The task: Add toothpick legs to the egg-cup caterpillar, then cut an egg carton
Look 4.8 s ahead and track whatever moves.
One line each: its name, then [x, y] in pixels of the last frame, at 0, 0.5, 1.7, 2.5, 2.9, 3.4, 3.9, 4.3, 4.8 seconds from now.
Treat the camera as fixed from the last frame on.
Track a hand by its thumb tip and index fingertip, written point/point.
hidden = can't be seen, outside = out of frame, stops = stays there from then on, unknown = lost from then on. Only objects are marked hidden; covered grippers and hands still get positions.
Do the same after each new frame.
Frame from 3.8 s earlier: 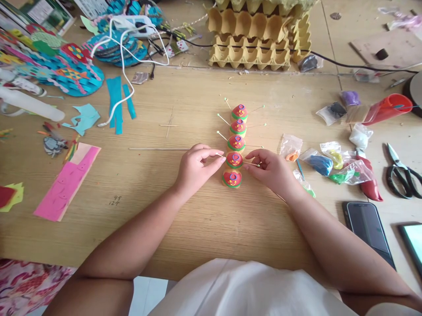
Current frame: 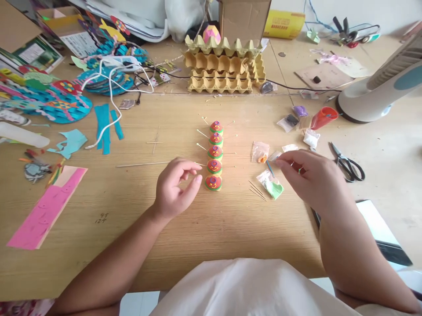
small plastic bag of light green clay: [270, 184] [272, 185] [256, 197] [246, 220] [245, 225] [247, 220] [248, 226] [245, 233] [245, 229]
left hand: [200, 177]/[201, 170] [223, 215]/[228, 209] [228, 214]/[233, 208] [231, 217]/[232, 211] [225, 218]/[229, 222] [232, 219]/[236, 217] [237, 224]/[239, 222] [240, 232]/[239, 231] [231, 219]/[233, 222]
right hand: [281, 162]/[278, 165] [270, 187]/[278, 183] [259, 191]/[262, 193] [244, 212]/[246, 214] [244, 220]/[246, 222] [239, 226]/[240, 222] [237, 230]/[241, 227] [239, 236]/[245, 230] [239, 224]/[241, 224]

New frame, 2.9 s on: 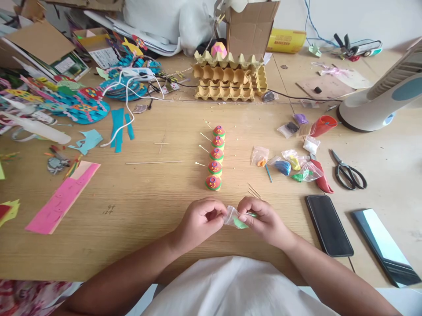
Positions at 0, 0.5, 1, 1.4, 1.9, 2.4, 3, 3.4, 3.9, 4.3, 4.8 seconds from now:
small plastic bag of light green clay: [237, 218] [239, 213] [239, 218] [236, 224] [235, 218] [242, 206] [266, 187] stops
wooden toothpick: hidden hidden hidden hidden hidden hidden hidden hidden [252, 193] [253, 191] [235, 219]
left hand: [221, 215]/[225, 219] [228, 216]/[232, 214] [232, 221]/[234, 219] [235, 229]/[235, 229] [227, 216]/[229, 219] [216, 201]/[223, 203] [213, 198]/[214, 213] [212, 198]/[212, 216] [223, 207]/[217, 216] [224, 208]/[222, 213] [225, 206]/[226, 212]
right hand: [239, 217]/[242, 220] [234, 223]/[236, 220] [232, 227]/[237, 225] [234, 232]/[241, 228] [235, 221]/[237, 222] [242, 206]/[242, 210] [269, 184]/[271, 189] [259, 195]/[258, 195] [262, 195]/[260, 197] [263, 195]/[261, 197] [242, 232]/[247, 240]

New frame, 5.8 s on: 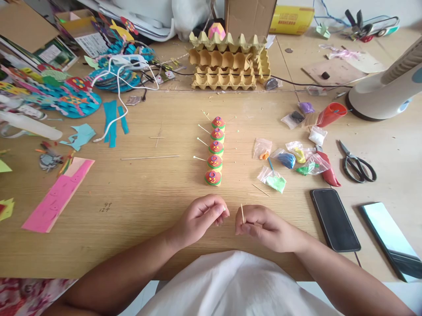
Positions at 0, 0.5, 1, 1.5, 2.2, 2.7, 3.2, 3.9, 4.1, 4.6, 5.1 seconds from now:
wooden toothpick: [243, 214] [240, 206] [235, 205] [231, 204] [232, 202] hidden hidden hidden hidden [235, 208] [234, 211]
left hand: [223, 205]/[225, 217] [227, 217]/[231, 220] [230, 221]/[237, 219] [229, 216]/[232, 216] [234, 218]/[234, 213] [231, 218]/[234, 218] [231, 219]/[235, 219] [224, 210]/[228, 209] [223, 209]/[230, 207] [224, 207]/[228, 207] [226, 210]/[224, 212]
right hand: [242, 226]/[239, 239] [246, 209]/[257, 223] [235, 221]/[231, 223] [240, 218]/[234, 220] [237, 215]/[238, 221] [235, 220]/[235, 222] [235, 220]/[236, 222] [237, 213]/[238, 216] [241, 210]/[234, 213] [244, 207]/[244, 218] [244, 213]/[247, 224]

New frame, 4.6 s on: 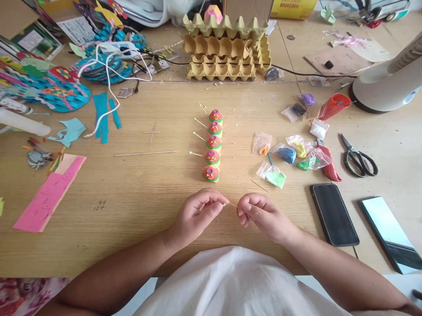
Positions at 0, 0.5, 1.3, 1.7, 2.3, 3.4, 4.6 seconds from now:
wooden toothpick: [233, 205] [232, 208] [230, 210] stops
left hand: [221, 204]/[226, 204] [224, 207]/[222, 210] [224, 205]/[223, 203] [226, 211]/[224, 208] [226, 214]/[226, 208] [225, 209]/[227, 211] [231, 221]/[233, 205]
right hand: [242, 204]/[242, 215] [243, 211]/[245, 221] [243, 220]/[238, 230] [242, 222]/[238, 232] [243, 223]/[239, 235] stops

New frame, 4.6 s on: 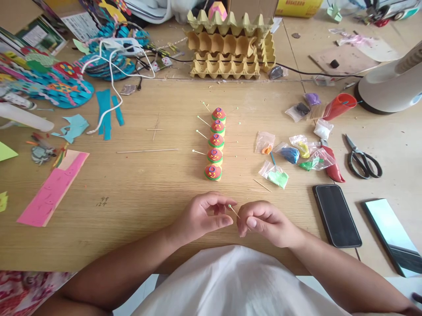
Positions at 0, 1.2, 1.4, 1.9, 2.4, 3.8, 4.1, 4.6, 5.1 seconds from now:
wooden toothpick: [234, 212] [197, 166] [197, 167] [197, 167] [197, 166] [199, 166] stops
left hand: [234, 220]/[236, 204] [195, 163]/[193, 165] [194, 163]/[194, 165] [195, 163]/[194, 165] [195, 163]/[194, 165] [198, 167]/[199, 167] [199, 167]/[200, 167] [199, 167]/[200, 168] [200, 168]/[201, 171]
right hand: [246, 221]/[244, 236] [220, 186]/[213, 184] [218, 185]/[211, 183] stops

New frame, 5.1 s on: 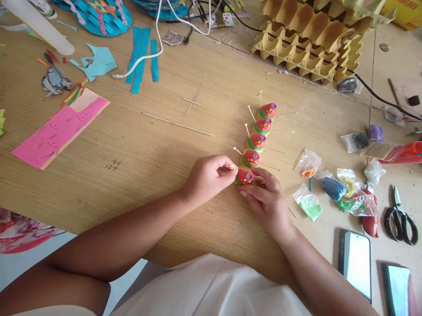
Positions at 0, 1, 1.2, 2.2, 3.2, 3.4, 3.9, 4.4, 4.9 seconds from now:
wooden toothpick: [293, 212] hidden hidden hidden [264, 231] [265, 232] [265, 235] [271, 230] [267, 230]
left hand: [235, 171]/[235, 174] [242, 192]/[246, 185] [251, 211]/[261, 206] [246, 210]/[258, 218] [256, 226]/[260, 223] [258, 230]/[262, 225] [260, 233]/[257, 227] [264, 239]/[267, 221] [258, 225]/[259, 228]
right hand: [244, 192]/[238, 189] [253, 204]/[251, 205] [255, 216]/[249, 223] [299, 215]/[294, 216] [262, 232]/[257, 230] [263, 231]/[257, 230] [263, 234]/[257, 234] [270, 235]/[260, 233] [265, 231]/[258, 226]

